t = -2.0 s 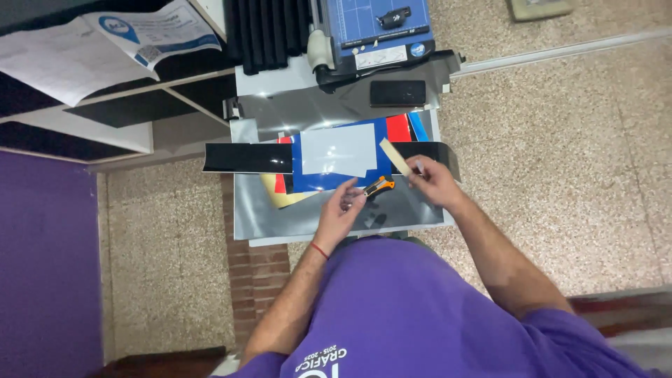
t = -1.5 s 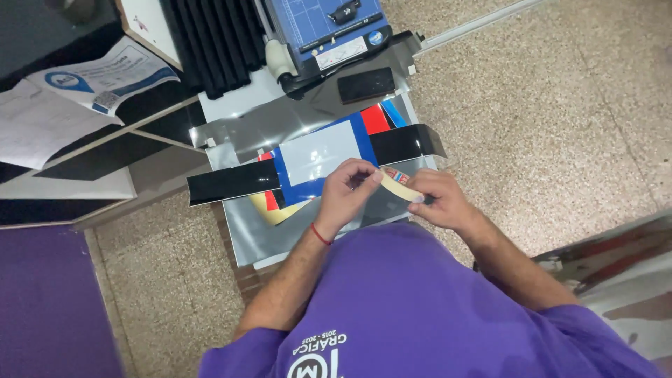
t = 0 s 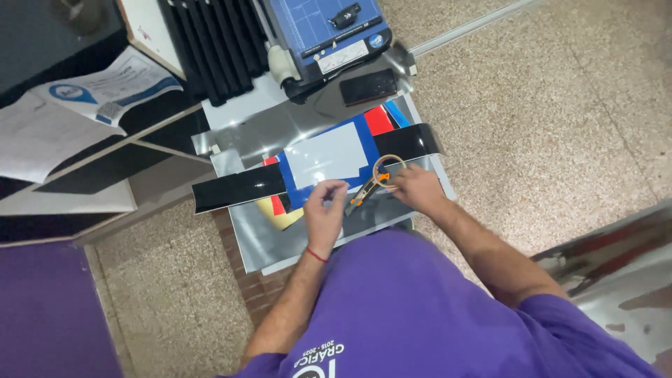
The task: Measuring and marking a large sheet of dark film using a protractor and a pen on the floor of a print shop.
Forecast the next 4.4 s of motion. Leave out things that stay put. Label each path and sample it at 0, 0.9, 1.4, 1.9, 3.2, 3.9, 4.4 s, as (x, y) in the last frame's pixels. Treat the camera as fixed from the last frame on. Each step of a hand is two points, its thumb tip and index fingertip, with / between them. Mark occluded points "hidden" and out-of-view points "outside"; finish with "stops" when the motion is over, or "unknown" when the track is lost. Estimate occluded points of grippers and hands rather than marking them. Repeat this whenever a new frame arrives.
roll of masking tape: (388, 171) (425, 180) hidden hidden hidden hidden hidden
orange and silver pen: hidden (548, 291) (580, 331) (575, 332) outside outside outside
left hand: (344, 183)/(344, 180) (522, 250)/(532, 226) (511, 198)/(517, 187) (592, 180)/(592, 175) outside outside outside
right hand: (392, 189)/(391, 181) (539, 282)/(547, 278) (577, 331)/(601, 347) (577, 333)/(582, 345) outside outside outside

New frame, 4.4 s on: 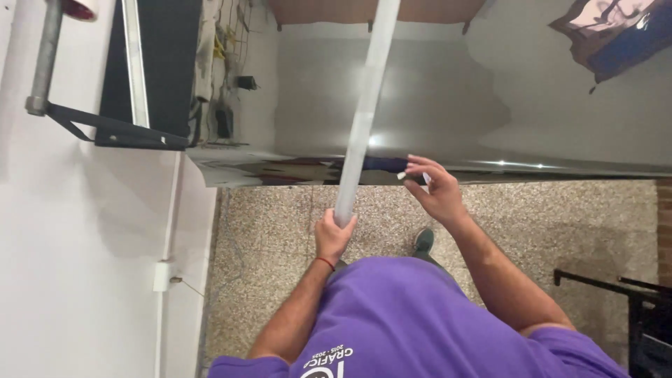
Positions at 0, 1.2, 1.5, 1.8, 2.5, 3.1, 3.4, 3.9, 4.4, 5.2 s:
orange and silver pen: (426, 178) (446, 107) (450, 104) (447, 62) hidden hidden hidden (418, 65) (475, 221) (433, 175)
small piece of masking tape: (401, 175) hidden hidden (435, 37) hidden hidden hidden (393, 59) (451, 199) (417, 157)
long aluminium ruler: (368, 105) (439, 69) (443, 56) (443, 46) (439, 38) (441, 35) (440, 35) (440, 36) (440, 36) (432, 127)
large sheet of dark film: (430, 84) (430, 84) (430, 84) (430, 84) (430, 84) (430, 84) (430, 84) (430, 84) (451, 107) (472, 114)
left hand: (354, 216)/(337, 213) (437, 189)/(416, 191) (444, 182)/(421, 186) (444, 187)/(422, 190) (434, 181)/(415, 183) (415, 180)/(395, 184) (414, 183)/(396, 183) (393, 194)/(380, 198) (403, 187)/(389, 182) (409, 201)/(413, 207)
right hand: (402, 182)/(406, 171) (439, 120)/(444, 89) (445, 117)/(445, 86) (445, 63)/(444, 30) unknown

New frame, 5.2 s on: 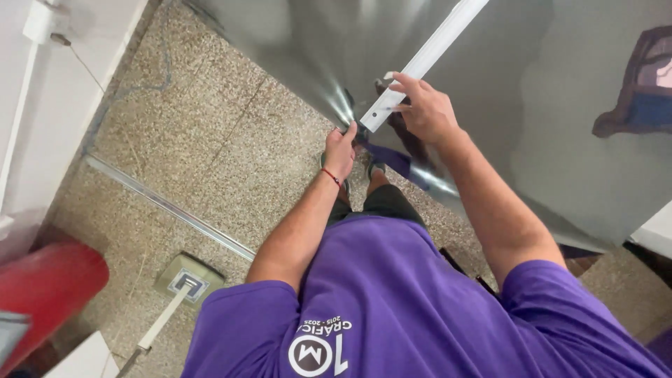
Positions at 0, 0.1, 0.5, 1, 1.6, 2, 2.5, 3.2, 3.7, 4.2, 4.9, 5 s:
orange and silver pen: (391, 108) (383, 100) (379, 109) (389, 93) (413, 67) (428, 50) (448, 27) (447, 35) (447, 32) (444, 33) (445, 86) (463, 117)
small piece of masking tape: (388, 76) (374, 78) (381, 71) (389, 62) hidden hidden hidden hidden hidden hidden hidden hidden
long aluminium ruler: (433, 53) (441, 43) (445, 41) (445, 44) (441, 43) (444, 44) (447, 37) (443, 38) (440, 41) (435, 43) (419, 42) (417, 41)
large sheet of dark film: (483, 68) (495, 71) (494, 60) (501, 63) (461, 88) (459, 89) (478, 83) (482, 82) (486, 84) (488, 87) (469, 36) (466, 49)
left hand: (354, 123)/(354, 131) (354, 126)/(353, 138) (355, 130)/(358, 136) (363, 140)/(359, 136) (361, 140)/(355, 134) (363, 141)/(359, 135) (362, 142)/(356, 136) (362, 142)/(358, 138) (362, 142)/(358, 138) (360, 142)/(353, 138) (350, 138)/(347, 137) (349, 134)/(345, 135)
right hand: (400, 109)/(396, 76) (389, 100)/(379, 74) (392, 102)/(373, 88) (397, 91)/(394, 69) outside outside (453, 21)/outside (452, 23)/(427, 0) (455, 22)/(428, 0) (450, 15)/(431, 1) (451, 87)/(458, 63) (465, 120)/(468, 107)

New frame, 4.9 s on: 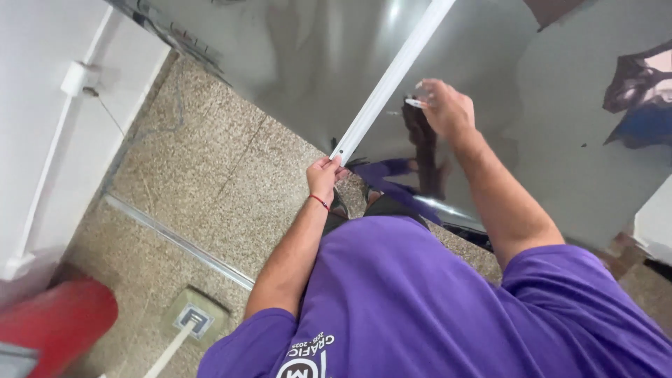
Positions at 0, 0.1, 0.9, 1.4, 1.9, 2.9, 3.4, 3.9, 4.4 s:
orange and silver pen: (416, 103) (435, 128) (593, 314) outside (627, 304) outside outside outside outside
small piece of masking tape: hidden hidden (584, 300) (658, 294) (612, 298) outside outside outside outside
long aluminium ruler: (397, 71) (395, 71) outside stops
large sheet of dark film: (441, 63) (440, 74) (461, 43) stops
left hand: (339, 157)/(337, 157) (339, 154)/(335, 156) (378, 175)/(363, 177) (504, 230)/(506, 223) (573, 221)/(576, 208) outside outside outside outside
right hand: (422, 103)/(424, 83) (438, 131)/(438, 118) (586, 304)/(592, 306) (661, 298)/(660, 296) (614, 303)/(615, 301) outside outside outside outside

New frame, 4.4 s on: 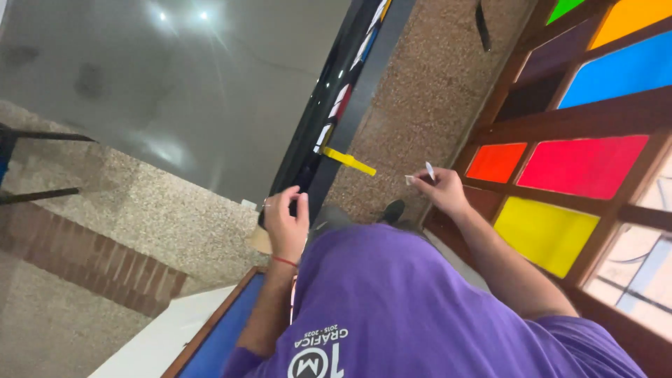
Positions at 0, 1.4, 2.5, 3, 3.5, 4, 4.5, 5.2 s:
orange and silver pen: (430, 172) outside outside outside outside outside stops
small piece of masking tape: (410, 180) outside outside outside hidden hidden hidden hidden
left hand: (305, 196)/(300, 190) outside outside outside outside outside stops
right hand: (409, 184)/(412, 179) outside outside outside outside outside stops

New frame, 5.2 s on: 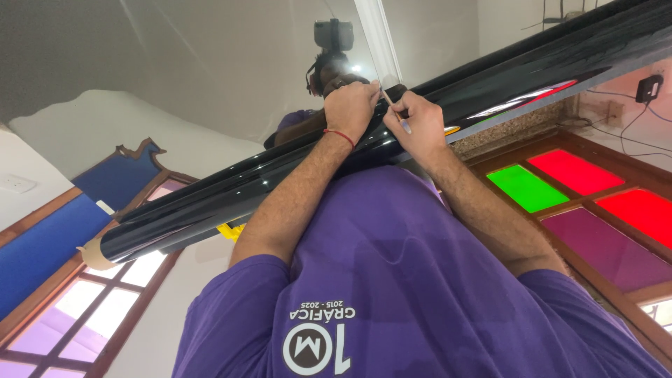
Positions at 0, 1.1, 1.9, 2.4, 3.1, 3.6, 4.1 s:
orange and silver pen: (397, 111) (399, 110) (518, 93) (521, 87) (522, 76) (516, 77) (510, 71)
roll of black film: (376, 139) (376, 139) (397, 130) (399, 127) (395, 117) (392, 118) (388, 110)
left hand: (378, 93)/(375, 98) (379, 88)/(374, 98) (295, 191)/(288, 151) (295, 186)/(287, 148) (290, 181)/(283, 139) (285, 182)/(277, 141) (278, 179)/(269, 136)
right hand: (392, 110)/(397, 111) (395, 109)/(401, 109) (488, 106)/(495, 103) (489, 104)/(496, 98) (489, 90)/(497, 87) (484, 95)/(490, 88) (478, 87)/(485, 82)

